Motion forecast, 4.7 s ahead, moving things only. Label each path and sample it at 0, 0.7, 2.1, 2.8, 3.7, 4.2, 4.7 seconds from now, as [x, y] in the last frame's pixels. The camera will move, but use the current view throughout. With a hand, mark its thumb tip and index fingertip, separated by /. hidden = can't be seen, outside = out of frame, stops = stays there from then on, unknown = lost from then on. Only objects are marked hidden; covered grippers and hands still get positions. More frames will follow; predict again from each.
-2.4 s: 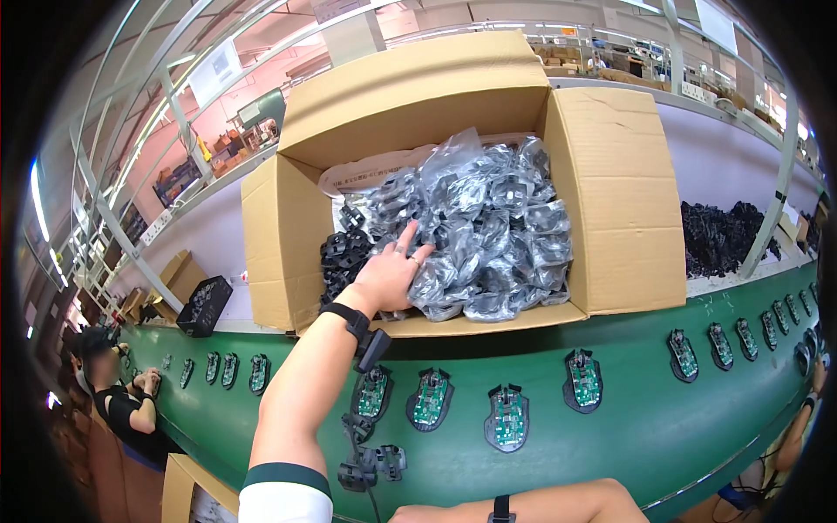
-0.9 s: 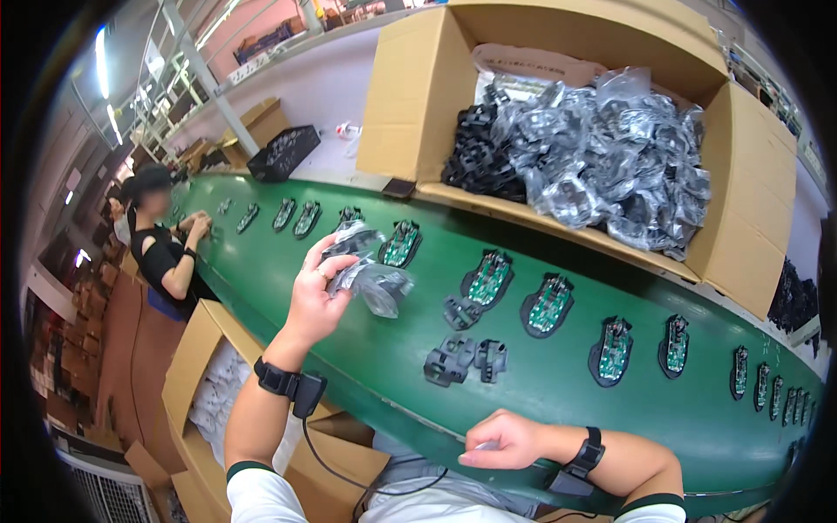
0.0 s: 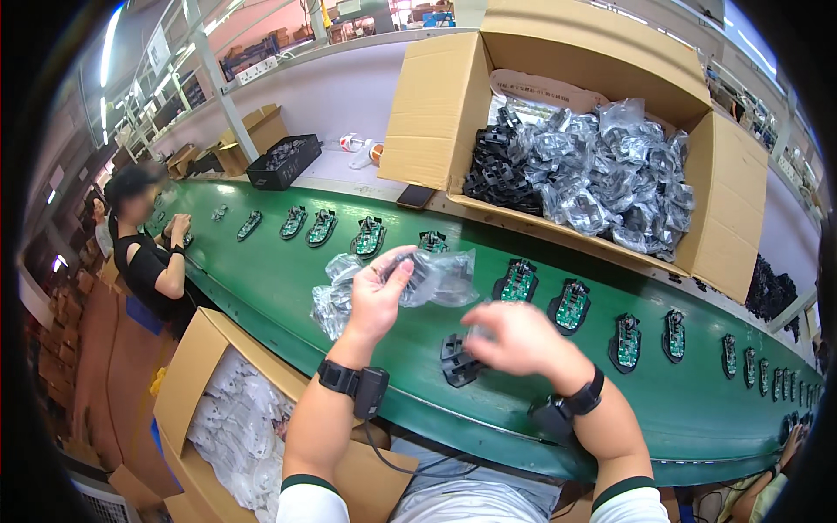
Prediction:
clear plastic bag: [438, 277] [433, 306] [493, 330] [500, 340] [501, 320] [512, 342] hidden
clear plastic bag: [344, 271] [344, 271] [431, 280] [437, 305] [462, 325] [466, 335] [470, 326]
clear plastic bag: hidden hidden [358, 272] [358, 272] [378, 277] [436, 294] [450, 286]
black plastic part: hidden hidden hidden hidden hidden [417, 296] [441, 293]
left hand: [411, 264]/[416, 249] [409, 274]/[407, 262] [406, 274]/[406, 262] [423, 290]/[430, 282] [381, 265]/[378, 264] [405, 273]/[414, 258] [421, 289]/[421, 280]
right hand: [472, 345]/[469, 322] [453, 272]/[453, 267] [460, 276]/[458, 268] [464, 292]/[460, 286] [485, 277]/[489, 269] [472, 292]/[472, 291] [480, 290]/[480, 285]

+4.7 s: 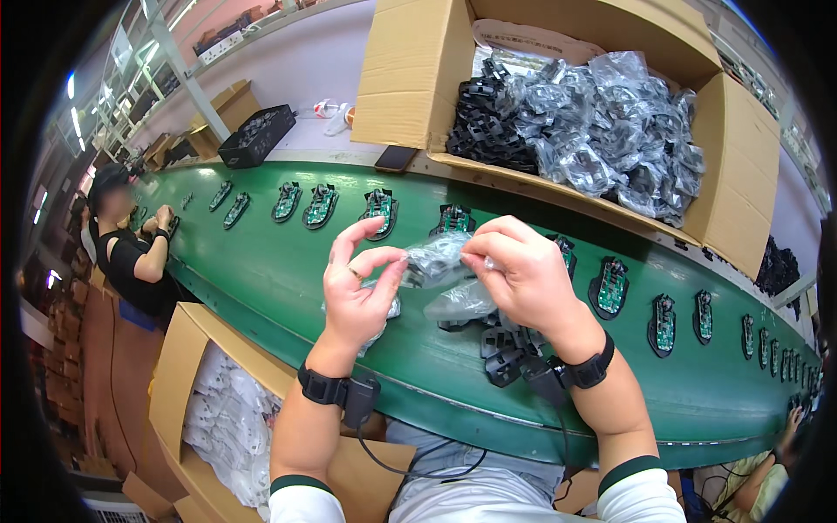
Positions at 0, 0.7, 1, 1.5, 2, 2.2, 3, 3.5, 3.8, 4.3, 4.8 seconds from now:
clear plastic bag: [460, 303] [485, 284] [489, 276] [472, 314] [504, 342] [498, 346] [479, 369] [464, 360] [470, 348] [501, 335] [514, 321]
clear plastic bag: [435, 259] [456, 225] [479, 252] [464, 307] [500, 338] [494, 343] [479, 363] [461, 357] [470, 345] [501, 332] [513, 317]
clear plastic bag: [390, 307] [390, 307] [390, 307] [390, 307] [425, 325] [424, 270] [427, 243] [432, 289] [424, 280] [446, 306] [465, 271]
black plastic part: [426, 265] [400, 323] [403, 288] [456, 269] [499, 268] [518, 268] stops
left hand: [402, 263]/[401, 253] [392, 268]/[385, 243] [394, 289]/[387, 272] [425, 300]/[416, 264] [417, 301]/[413, 281] [394, 259]/[401, 242] [380, 248]/[388, 230] [405, 261]/[412, 251] [407, 264]/[415, 270] [429, 282]/[431, 274] [407, 318]/[412, 302]
right hand: [471, 261]/[470, 256] [502, 214]/[520, 215] [518, 231]/[513, 212] [461, 263]/[458, 251] [449, 305]/[476, 289] [436, 322]/[455, 272] [438, 315]/[473, 216] [429, 318]/[463, 291] [472, 291]/[473, 288] [507, 274]/[506, 268] [535, 249]/[518, 245]

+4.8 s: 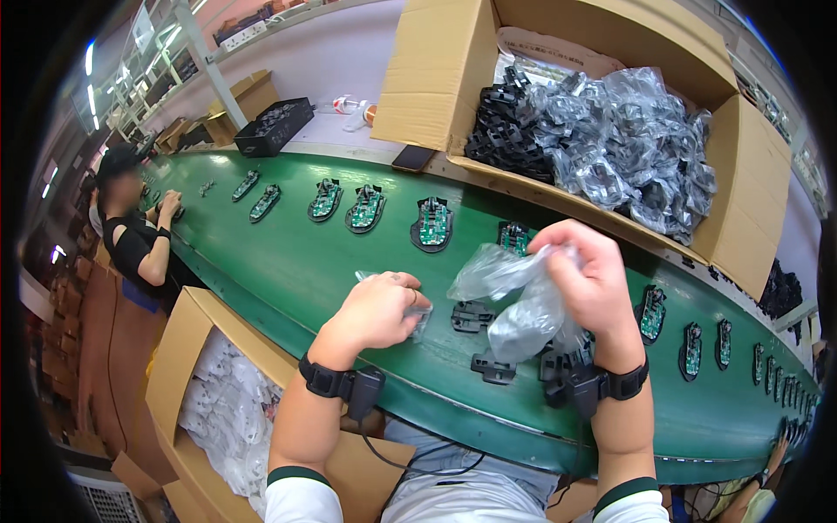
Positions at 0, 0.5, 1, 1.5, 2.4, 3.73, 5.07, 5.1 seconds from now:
clear plastic bag: [526, 327] [519, 371] [509, 378] [516, 362] hidden hidden hidden hidden
clear plastic bag: [526, 323] [517, 364] [506, 371] [510, 354] hidden hidden hidden hidden
clear plastic bag: [494, 272] [490, 314] [501, 357] [497, 342] hidden hidden hidden hidden
clear plastic bag: [412, 314] [425, 272] [432, 282] [451, 294] [526, 324] [473, 311] outside outside
left hand: [417, 318]/[423, 302] [386, 242]/[393, 244] [377, 255]/[394, 257] [422, 267]/[418, 250] [486, 367]/[510, 363] [460, 304]/[466, 286] outside outside
right hand: [551, 258]/[534, 253] [505, 300]/[524, 297] [482, 271]/[458, 274] [498, 282]/[486, 266] [544, 268]/[538, 260] [476, 350]/[472, 321] [467, 427]/[458, 425] [469, 423]/[461, 421]

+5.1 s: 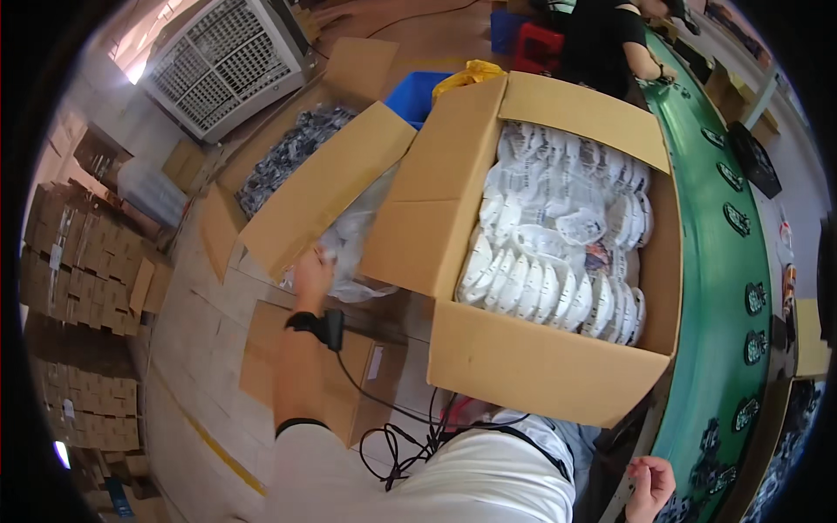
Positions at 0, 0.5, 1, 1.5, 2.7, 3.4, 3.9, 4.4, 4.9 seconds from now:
bunch of black plastic parts: hidden hidden hidden hidden outside outside hidden [795, 420] [795, 420]
black plastic part: [686, 519] [686, 519] [686, 519] [686, 519] [686, 519] [686, 519] [686, 519] [686, 519] outside
left hand: [329, 256]/[326, 258] [340, 279]/[338, 278] [345, 232]/[342, 233] [608, 157]/[602, 142] [651, 511]/[682, 504] [672, 521]/[675, 514] unknown
right hand: [641, 467]/[641, 459] [634, 474]/[637, 468] [607, 480]/[614, 471] outside outside/[681, 521] outside unknown

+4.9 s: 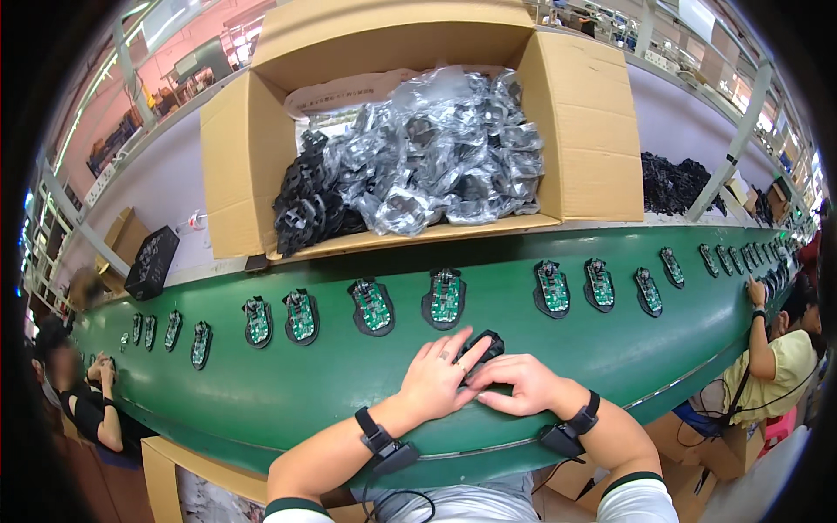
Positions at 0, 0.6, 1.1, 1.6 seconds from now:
black plastic part: [484, 350] [330, 196] hidden hidden
left hand: [478, 389]/[486, 342] [348, 189]/[340, 170] [346, 196]/[366, 151] [344, 180]/[368, 139]
right hand: [485, 400]/[476, 388] [499, 346]/[500, 352] [497, 347]/[501, 349] [501, 341]/[506, 345]

